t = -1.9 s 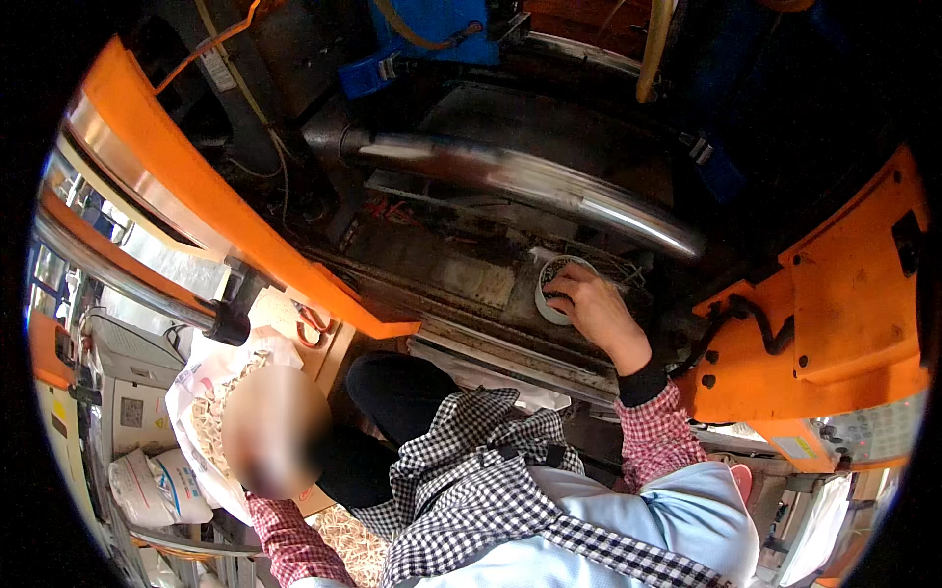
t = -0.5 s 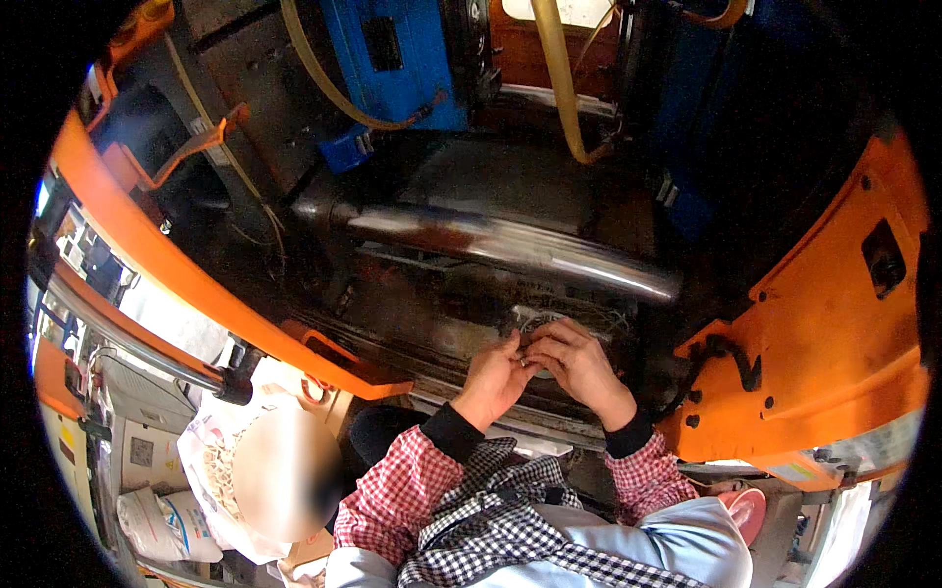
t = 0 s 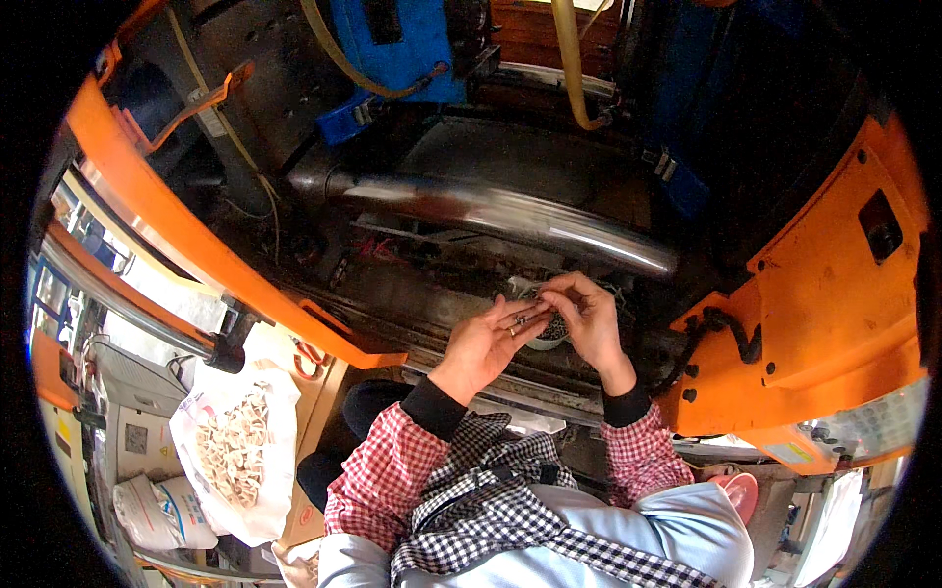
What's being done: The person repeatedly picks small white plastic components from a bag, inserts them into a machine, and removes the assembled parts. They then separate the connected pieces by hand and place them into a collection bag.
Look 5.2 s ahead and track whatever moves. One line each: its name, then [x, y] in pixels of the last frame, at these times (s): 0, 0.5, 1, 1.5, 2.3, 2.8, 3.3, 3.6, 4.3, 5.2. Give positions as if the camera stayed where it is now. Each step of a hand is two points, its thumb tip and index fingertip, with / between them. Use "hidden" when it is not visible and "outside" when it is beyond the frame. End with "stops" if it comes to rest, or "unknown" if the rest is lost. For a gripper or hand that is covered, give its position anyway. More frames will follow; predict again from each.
bunch of small metal inserts: [527, 312] [473, 298] [446, 312] [440, 307] [415, 297] [428, 314] [424, 319] [426, 312] [405, 303] [414, 322]
left hand: [503, 293]/[535, 301] [471, 288]/[485, 279] [452, 303]/[466, 293] [442, 302]/[456, 293] [392, 263]/[418, 265] [410, 279]/[433, 284] [409, 289]/[434, 294] [415, 287]/[437, 284] [377, 274]/[408, 286] [399, 291]/[424, 292]
right hand: [548, 295]/[546, 290] [511, 75]/[508, 72] [491, 52]/[497, 41] [482, 53]/[497, 32] [427, 281]/[419, 269] [497, 28]/[501, 27] [478, 27]/[483, 23] [480, 43]/[479, 30] [408, 289]/[399, 277] outside

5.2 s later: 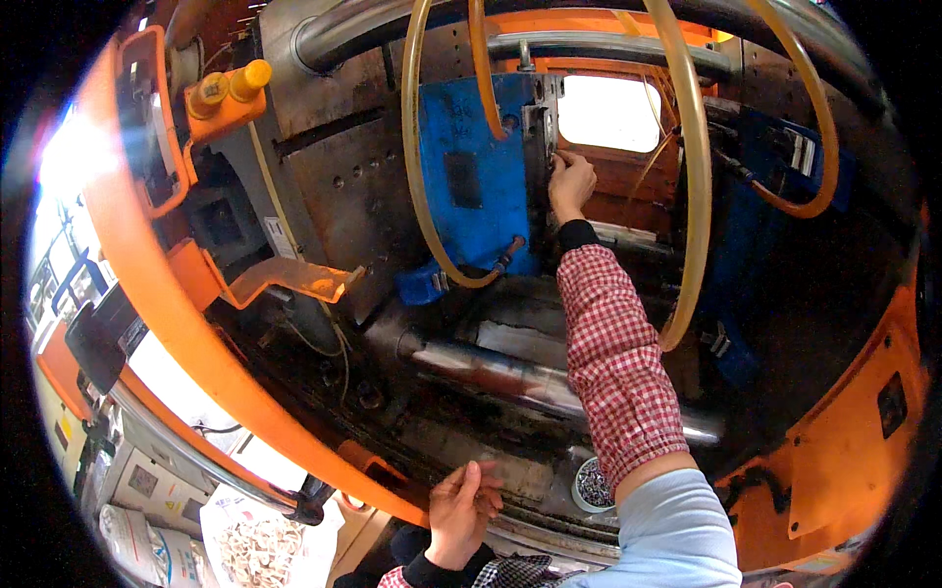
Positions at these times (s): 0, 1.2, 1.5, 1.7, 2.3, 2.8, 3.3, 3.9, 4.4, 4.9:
orange sliding machine door with window and handle: [184, 331] [184, 331] [184, 331] [184, 331] [184, 331] [184, 331] [184, 331] [184, 331] [235, 362] [430, 482]
bunch of small metal inserts: [481, 491] [471, 480] [468, 473] hidden hidden hidden hidden hidden hidden hidden
left hand: [470, 463]/[492, 464] [451, 463]/[479, 477] [446, 460]/[484, 465] [437, 468]/[482, 472] [460, 490]/[489, 497] [461, 492]/[490, 499] [482, 499]/[508, 506] [275, 532]/[240, 504] [346, 498]/[355, 493] outside
right hand: [558, 155]/[562, 153] [473, 470]/[472, 455] [480, 468]/[475, 457] [540, 257]/[535, 255] [551, 123]/[556, 123] [551, 131]/[553, 125] [557, 152]/[547, 131] [562, 171]/[561, 152] outside outside

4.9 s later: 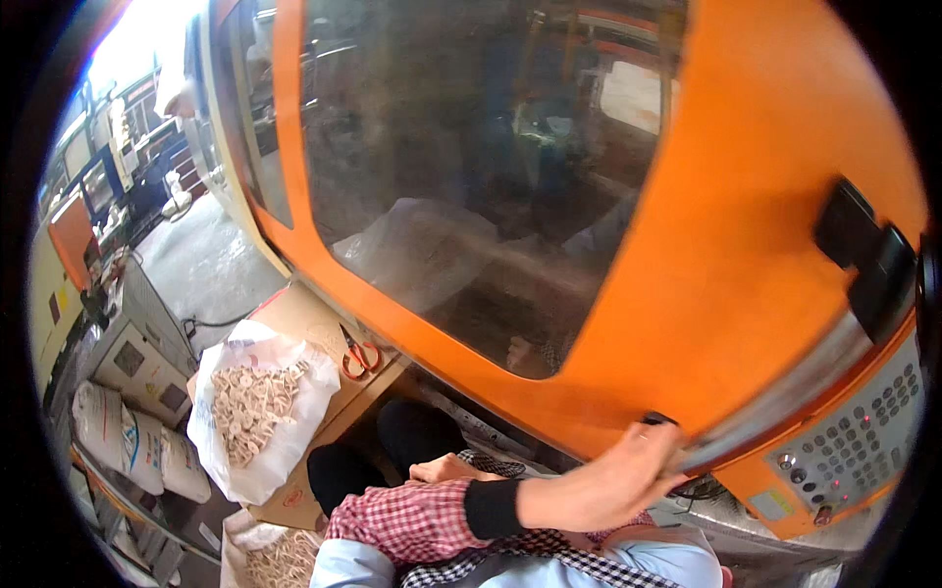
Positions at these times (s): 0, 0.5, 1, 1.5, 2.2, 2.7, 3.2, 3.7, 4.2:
orange sliding machine door with window and handle: [500, 220] [540, 287] [409, 279] stops
white plastic runner with round molded parts: hidden hidden [262, 409] [253, 412] [293, 511] [295, 512] [315, 521] [289, 504] [331, 518]
round white plastic part: hidden hidden hidden hidden [338, 501] [340, 497] [281, 453] hidden hidden
left hand: [676, 482]/[673, 453] [750, 528]/[757, 478] [361, 479]/[365, 475] [335, 509]/[339, 506] [307, 517]/[311, 510] [311, 517]/[315, 514] [313, 523]/[296, 508] [298, 513]/[308, 506] [306, 521]/[304, 516]
right hand: [403, 501]/[411, 495] [413, 483]/[420, 479] [284, 419]/[282, 410] [258, 404]/[263, 399] [354, 514]/[318, 485] [346, 507]/[331, 491] [282, 446]/[294, 459] [313, 500]/[294, 496] [312, 487]/[318, 494]

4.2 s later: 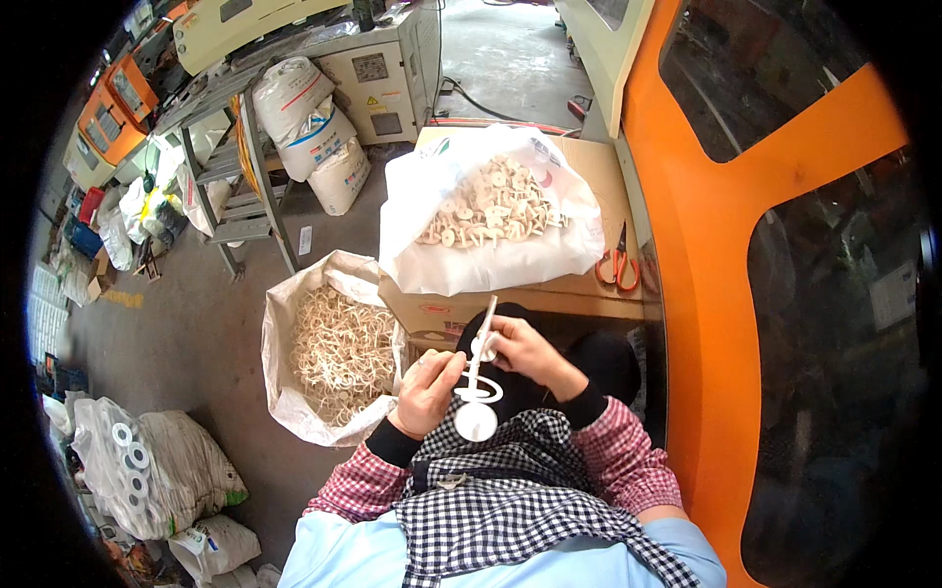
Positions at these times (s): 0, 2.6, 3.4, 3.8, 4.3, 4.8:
orange sliding machine door with window and handle: [810, 338] [810, 338] [810, 338] [850, 393] [872, 415] [880, 469]
white plastic runner with round molded parts: [474, 379] [292, 350] hidden hidden hidden hidden
left hand: [453, 364]/[457, 359] [294, 365]/[299, 365] [390, 386]/[387, 383] outside outside [729, 551]/[746, 542]
right hand: [484, 334]/[481, 342] [552, 284]/[544, 288] [542, 322]/[541, 319] [559, 396]/[562, 406] [610, 477]/[607, 482] [597, 469]/[602, 468]

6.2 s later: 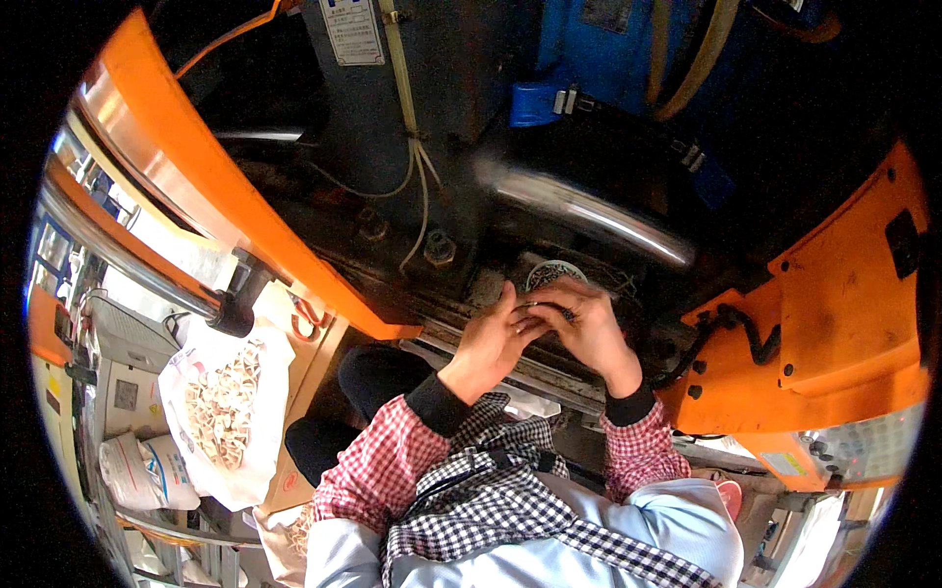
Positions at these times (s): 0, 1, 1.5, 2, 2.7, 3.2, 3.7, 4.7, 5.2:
bunch of small metal inserts: [523, 312] [438, 384] [375, 461] [379, 444] [372, 457] [370, 457] [365, 434] hidden hidden
left hand: [506, 288]/[532, 296] [438, 381]/[449, 383] [371, 453]/[378, 446] [375, 440]/[386, 432] [368, 452]/[374, 447] [371, 439]/[375, 439] [360, 416]/[362, 426] [341, 426]/[345, 429] [339, 426]/[344, 429]
right hand: [538, 309]/[534, 295] [451, 387]/[454, 378] [376, 455]/[369, 452] [374, 447]/[367, 443] [373, 451]/[357, 440] [399, 393]/[376, 380] [553, 127]/[546, 117] outside outside

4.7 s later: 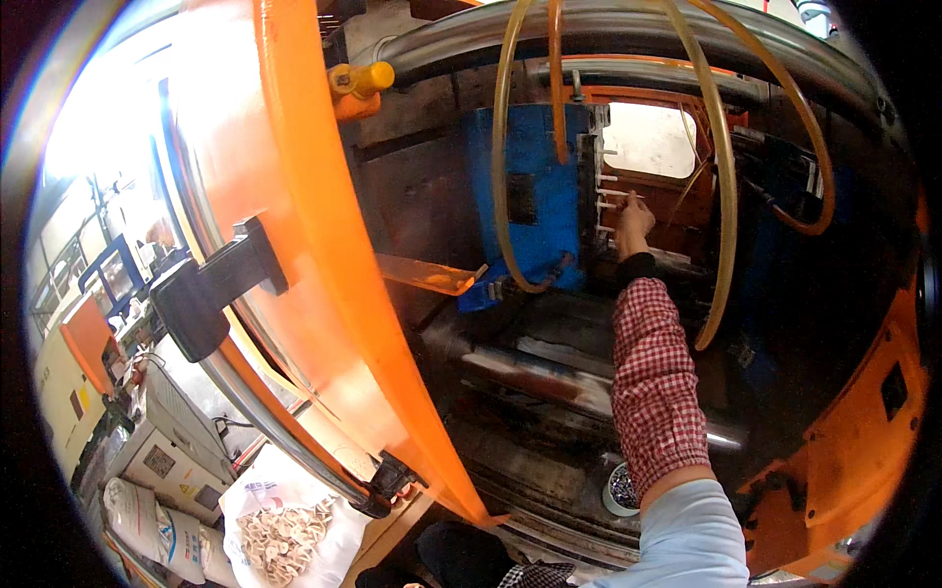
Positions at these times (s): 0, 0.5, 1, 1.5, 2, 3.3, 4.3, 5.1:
white plastic runner with round molded parts: [608, 193] [627, 199] outside [297, 553] hidden hidden hidden hidden
bunch of small metal inserts: hidden hidden outside outside outside [523, 562] [534, 502] [547, 483]
left hand: [415, 584]/[420, 587] [416, 585]/[421, 587] outside outside outside [524, 546]/[534, 564] [529, 482]/[548, 501] [541, 475]/[556, 463]
right hand: [634, 191]/[626, 198] [655, 190]/[650, 194] [521, 568]/[516, 557] outside outside [597, 225]/[600, 228] [561, 341]/[563, 341] [604, 239]/[605, 236]

